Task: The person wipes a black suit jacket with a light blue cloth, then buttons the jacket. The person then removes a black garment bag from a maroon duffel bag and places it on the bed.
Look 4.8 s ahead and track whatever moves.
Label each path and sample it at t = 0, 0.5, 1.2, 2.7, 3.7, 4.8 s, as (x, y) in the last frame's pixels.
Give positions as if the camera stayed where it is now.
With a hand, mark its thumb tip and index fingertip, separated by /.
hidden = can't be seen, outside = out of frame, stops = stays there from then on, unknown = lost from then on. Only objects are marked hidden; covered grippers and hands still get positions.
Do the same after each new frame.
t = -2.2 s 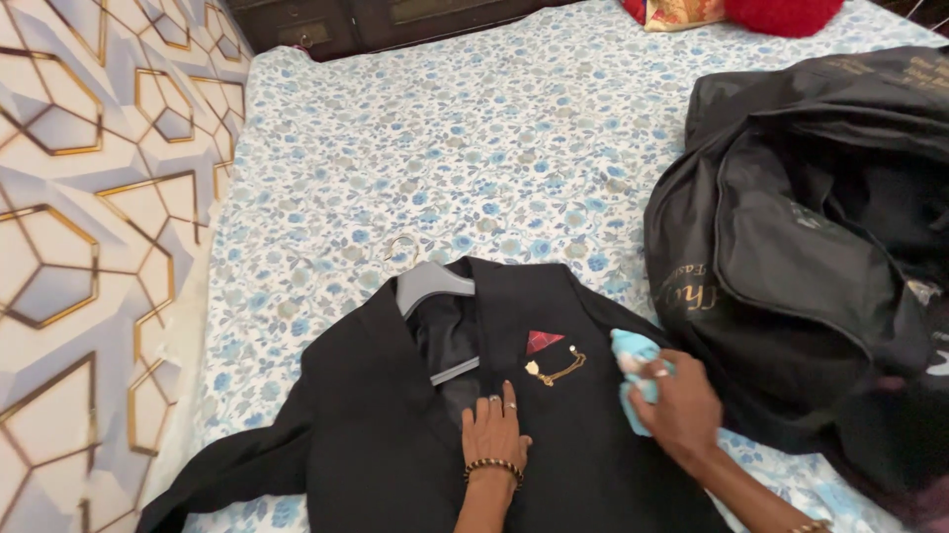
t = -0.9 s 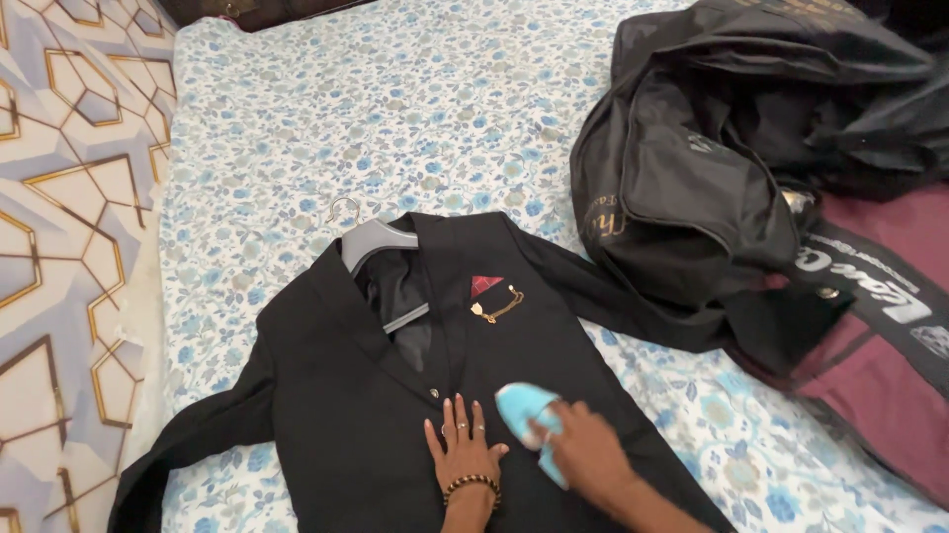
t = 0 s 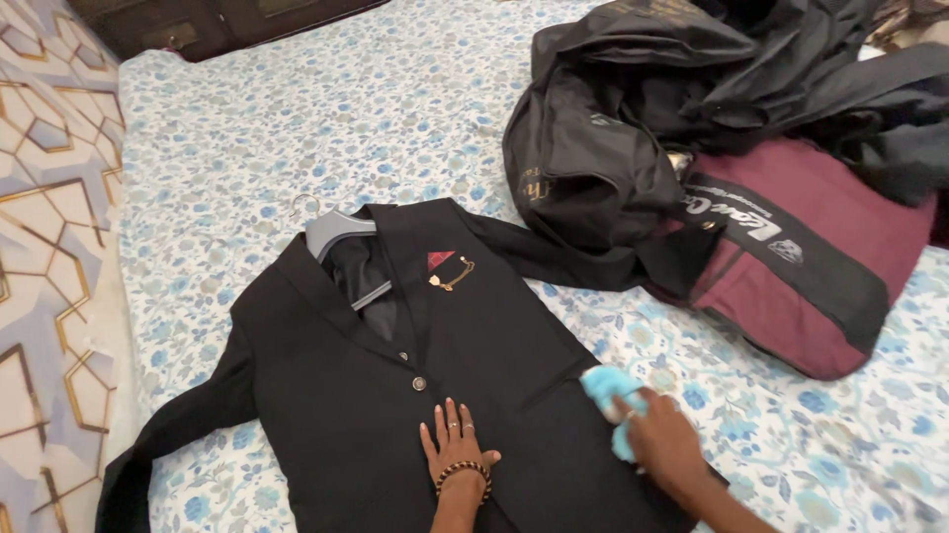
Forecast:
light blue cloth: (615, 401) (616, 453) (772, 429) stops
black suit jacket: (423, 385) (423, 385) (436, 392) (443, 406) stops
left hand: (498, 454)/(460, 407) (506, 479)/(467, 426) (463, 457)/(446, 432) (459, 448)/(457, 448) (468, 431)/(467, 451) (476, 449)/(462, 452)
right hand: (636, 436)/(611, 391) (638, 486)/(613, 449) (667, 432)/(677, 387) (479, 436)/(479, 430) (474, 451)/(475, 438) (482, 438)/(478, 438)

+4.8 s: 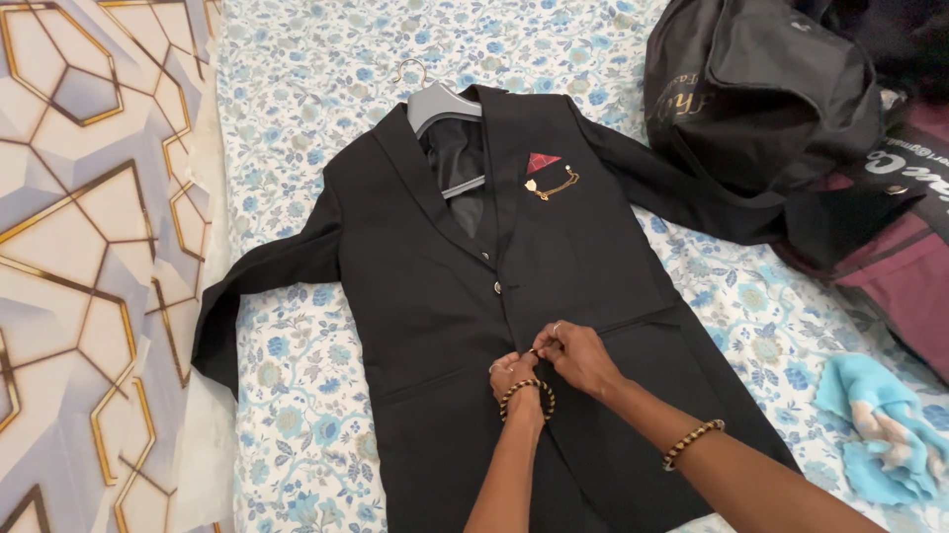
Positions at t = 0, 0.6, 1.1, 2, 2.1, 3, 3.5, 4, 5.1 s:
left hand: (534, 356)/(518, 355) (533, 354)/(519, 352) (496, 302)/(489, 294) (502, 292)/(501, 289) (504, 291)/(503, 288) (504, 308)/(506, 297) (503, 300)/(506, 294) (507, 301)/(508, 291) (495, 296)/(491, 290)
right hand: (547, 348)/(542, 347) (537, 342)/(539, 340) (548, 307)/(543, 293) (519, 279)/(514, 275) (521, 280)/(516, 276) (510, 285)/(501, 267) (522, 292)/(528, 285) (520, 293)/(524, 287) (512, 318)/(519, 286)

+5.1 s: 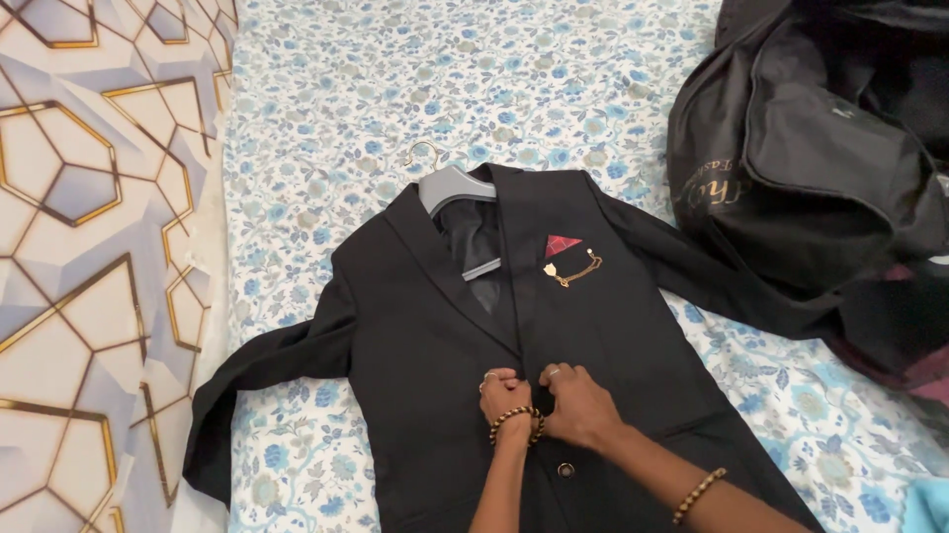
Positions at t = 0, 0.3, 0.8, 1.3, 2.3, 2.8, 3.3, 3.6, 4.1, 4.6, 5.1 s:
left hand: (517, 382)/(512, 375) (535, 389)/(526, 382) (535, 387)/(529, 382) (529, 389)/(528, 381) (526, 388)/(525, 386) (524, 389)/(519, 384) (523, 382)/(533, 377) (530, 387)/(525, 384) (531, 388)/(528, 381) (528, 387)/(525, 389) (532, 394)/(517, 389)
right hand: (540, 420)/(545, 380) (544, 392)/(557, 391) (548, 380)/(553, 377) (549, 381)/(546, 378) (547, 381)/(542, 381) (553, 398)/(540, 396) (538, 403)/(555, 383) (556, 383)/(558, 375) (551, 380)/(542, 378) (542, 392)/(543, 383) (544, 385)/(540, 386)

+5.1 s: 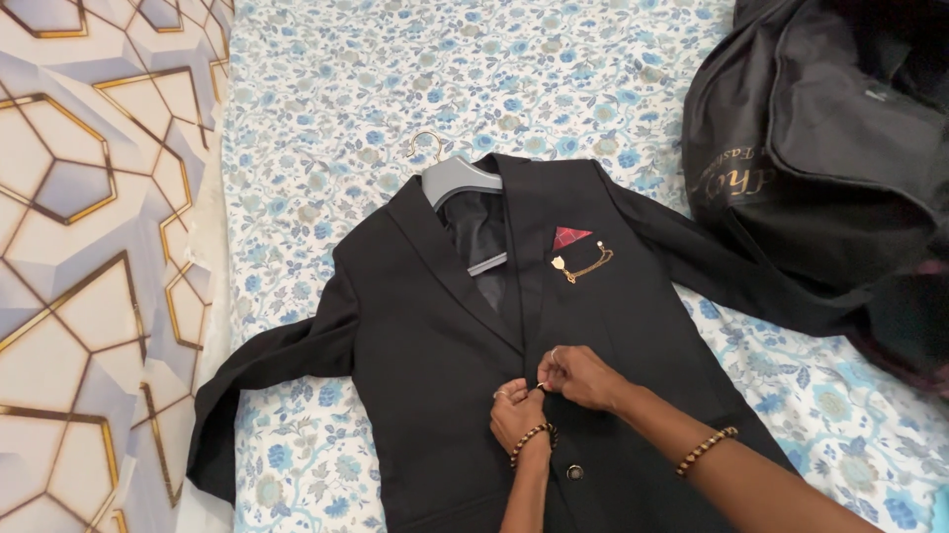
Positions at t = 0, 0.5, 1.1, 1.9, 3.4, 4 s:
black suit jacket: (537, 392) (539, 392) (539, 389) (535, 392) (515, 335) (513, 336)
left hand: (539, 388)/(523, 382) (544, 388)/(522, 385) (544, 383)/(522, 393) (540, 389)/(521, 385) (422, 339)/(354, 328) (381, 348)/(337, 355)
right hand: (551, 380)/(547, 380) (553, 378)/(549, 380) (549, 376)/(549, 376) (552, 377)/(546, 366) (625, 304)/(681, 261) (664, 289)/(690, 282)

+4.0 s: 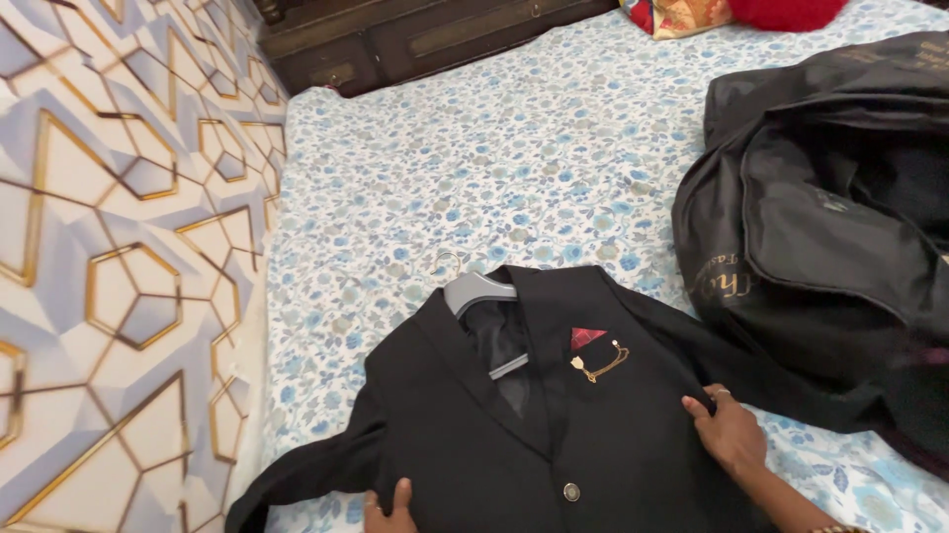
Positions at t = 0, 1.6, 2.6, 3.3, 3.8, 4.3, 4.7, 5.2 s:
black suit jacket: (541, 452) outside (588, 370) stops
black garment bag with gold lettering: (816, 237) (816, 237) (816, 237) (816, 237) (816, 237) (809, 196) (747, 225) (779, 209)
right hand: (687, 398)/(713, 389) outside outside outside outside outside outside outside

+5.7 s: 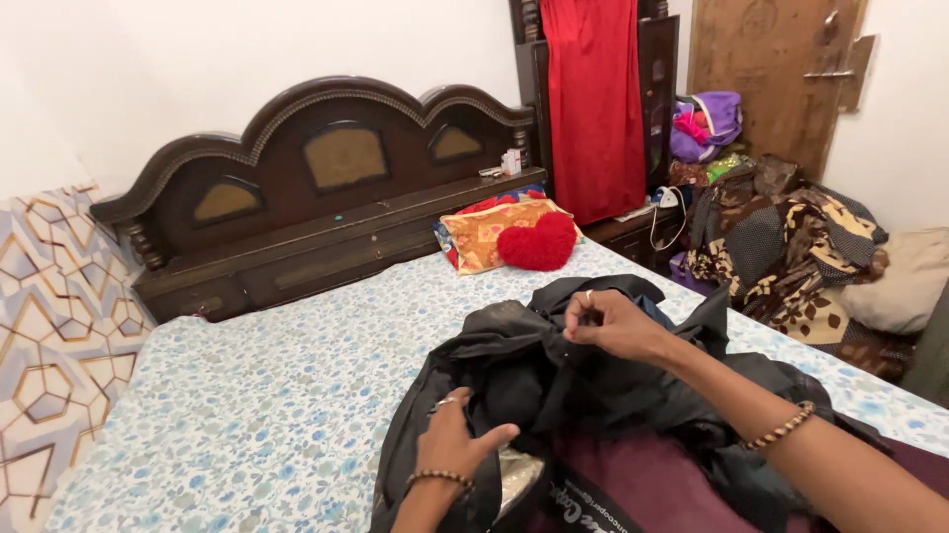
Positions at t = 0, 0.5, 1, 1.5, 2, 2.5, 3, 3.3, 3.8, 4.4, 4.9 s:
black garment bag with white lettering: (608, 378) (622, 474) outside outside outside outside outside outside outside outside outside
black trousers: hidden hidden (654, 371) (654, 371) (654, 371) (550, 498) (644, 356) (669, 361) (638, 334) (361, 497) outside
left hand: (513, 432)/(459, 391) (558, 460)/(528, 429) outside outside outside outside outside outside (142, 507)/(137, 477) outside outside
right hand: (569, 333)/(574, 329) (575, 350)/(585, 341) outside/(799, 512) outside outside/(480, 519) outside/(531, 487) (687, 331)/(691, 310) (704, 324)/(705, 310) (673, 269)/(666, 253) (369, 373)/(357, 354) (235, 467)/(222, 445)

